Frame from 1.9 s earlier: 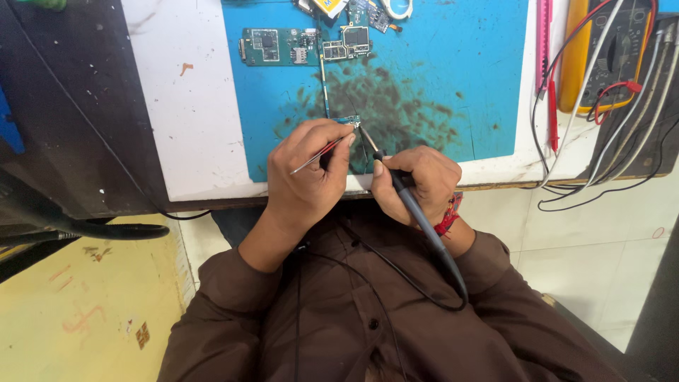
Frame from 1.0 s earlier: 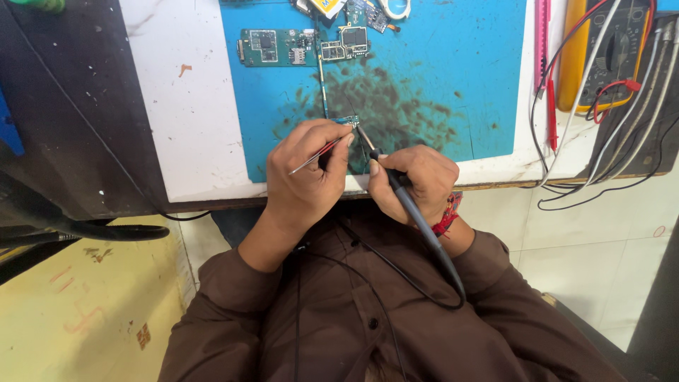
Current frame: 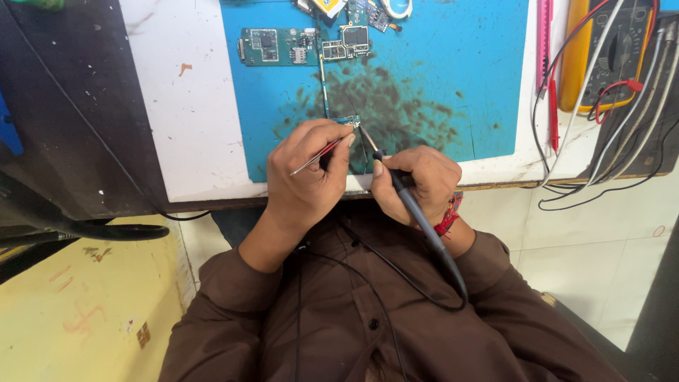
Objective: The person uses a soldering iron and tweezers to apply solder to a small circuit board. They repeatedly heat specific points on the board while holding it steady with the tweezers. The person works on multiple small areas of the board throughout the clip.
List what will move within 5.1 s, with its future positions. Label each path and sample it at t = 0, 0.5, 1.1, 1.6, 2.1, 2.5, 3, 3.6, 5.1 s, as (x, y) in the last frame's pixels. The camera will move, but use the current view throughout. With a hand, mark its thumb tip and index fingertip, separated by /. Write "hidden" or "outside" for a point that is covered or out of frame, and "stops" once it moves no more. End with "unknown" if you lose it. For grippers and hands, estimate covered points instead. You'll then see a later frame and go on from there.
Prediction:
dark grey soldering iron: (410, 202) (409, 201) (410, 200) (408, 202) (408, 202) (408, 201) (409, 201) (412, 203) (392, 184)
red metal tweezers: (319, 155) (319, 154) (319, 154) (320, 154) (318, 155) (320, 154) (320, 153) (321, 153) (269, 182)
U-shaped green circuit board: (346, 45) (346, 45) (346, 45) (346, 45) (346, 45) (346, 45) (346, 45) (346, 45) (347, 116)
left hand: (348, 139)/(346, 129) (348, 138)/(346, 129) (348, 138)/(346, 128) (348, 138)/(346, 128) (348, 138)/(346, 128) (347, 139)/(345, 129) (347, 139)/(345, 129) (349, 139)/(347, 130) (301, 167)/(296, 155)
right hand: (378, 161)/(392, 163) (375, 161)/(389, 161) (377, 160)/(390, 159) (376, 163)/(390, 163) (377, 163)/(390, 163) (376, 163)/(389, 164) (375, 162)/(389, 161) (377, 163)/(392, 165) (385, 160)/(387, 144)

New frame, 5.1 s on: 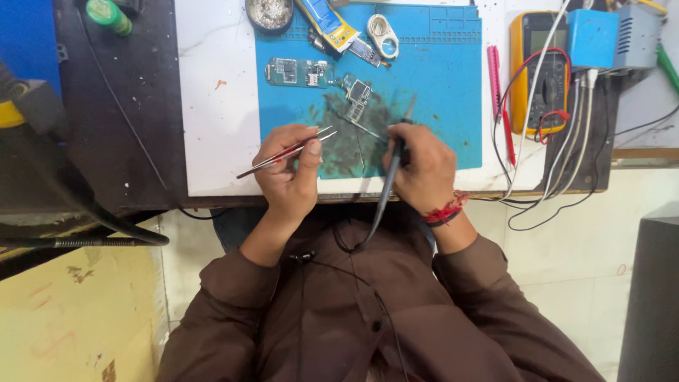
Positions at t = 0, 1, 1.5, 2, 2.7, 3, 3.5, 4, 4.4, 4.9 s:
dark grey soldering iron: (395, 164) (395, 162) (391, 151) (439, 129) (424, 138) (420, 139) stops
red metal tweezers: (286, 154) (245, 164) (298, 115) (321, 92) (325, 92) (322, 94) (319, 94) stops
U-shaped green circuit board: (358, 99) (364, 147) (369, 162) (367, 140) stops
left hand: (316, 142)/(312, 131) (271, 148)/(269, 137) (333, 111)/(327, 97) (355, 82)/(349, 72) (352, 82)/(347, 77) (351, 83)/(346, 78) (350, 84)/(344, 77) (347, 83)/(342, 81) stops
right hand: (389, 143)/(391, 127) (373, 145)/(397, 114) (379, 132)/(387, 109) (410, 105)/(411, 91) (389, 108)/(397, 98) (387, 113)/(392, 103) stops

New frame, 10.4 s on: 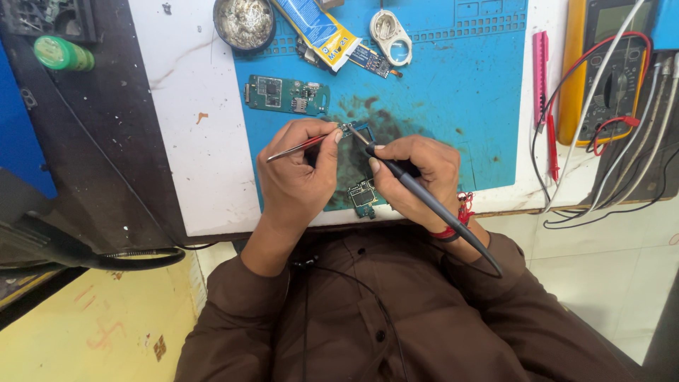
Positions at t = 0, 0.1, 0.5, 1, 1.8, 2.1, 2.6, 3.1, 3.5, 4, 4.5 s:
red metal tweezers: (301, 145) (302, 145) (301, 147) (302, 148) (301, 147) (294, 149) (297, 147) (297, 147) (294, 147) (182, 59) (198, 38)
left hand: (336, 131)/(331, 129) (336, 131)/(331, 129) (336, 131)/(331, 129) (337, 133)/(331, 130) (337, 133)/(330, 130) (333, 132)/(328, 130) (333, 133)/(328, 131) (334, 132)/(327, 129) (332, 133)/(326, 131) (232, 33)/(217, 26) (241, 22)/(237, 16)

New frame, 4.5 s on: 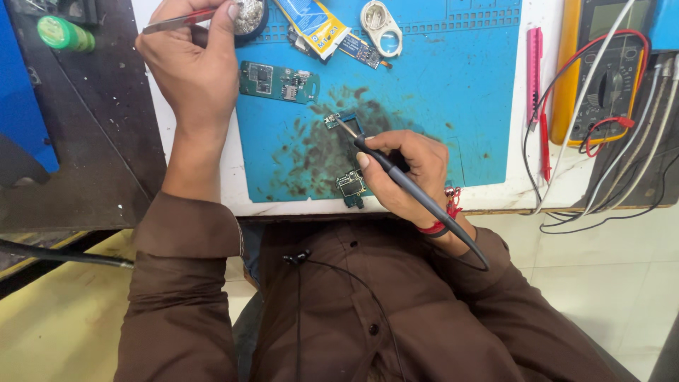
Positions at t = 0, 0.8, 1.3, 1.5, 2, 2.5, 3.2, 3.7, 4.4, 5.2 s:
red metal tweezers: (189, 18) (176, 16) (191, 18) (175, 17) (187, 21) (197, 22) (195, 23) (183, 22) (200, 24) (258, 124)
left hand: (232, 4)/outside outside/(221, 3) (238, 1)/outside (229, 1)/outside (239, 9)/(231, 11) (244, 7)/(240, 4) (243, 6)/(236, 6) (236, 4)/(231, 7) (246, 4)/(239, 1) (303, 115)/(295, 109)

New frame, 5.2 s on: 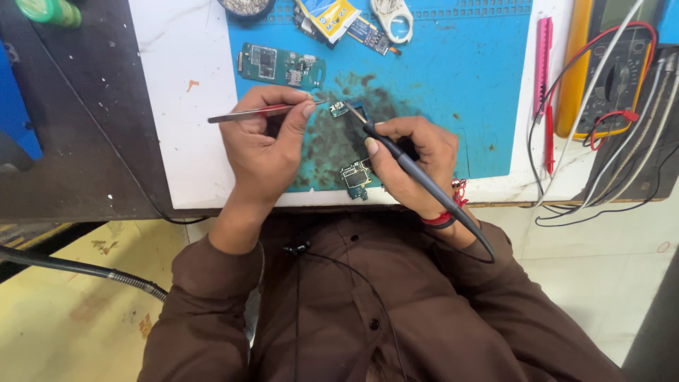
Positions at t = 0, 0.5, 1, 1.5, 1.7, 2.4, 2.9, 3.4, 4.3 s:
red metal tweezers: (262, 111) (287, 116) (297, 117) stops
left hand: (310, 102)/(301, 97) (326, 109)/(319, 105) stops

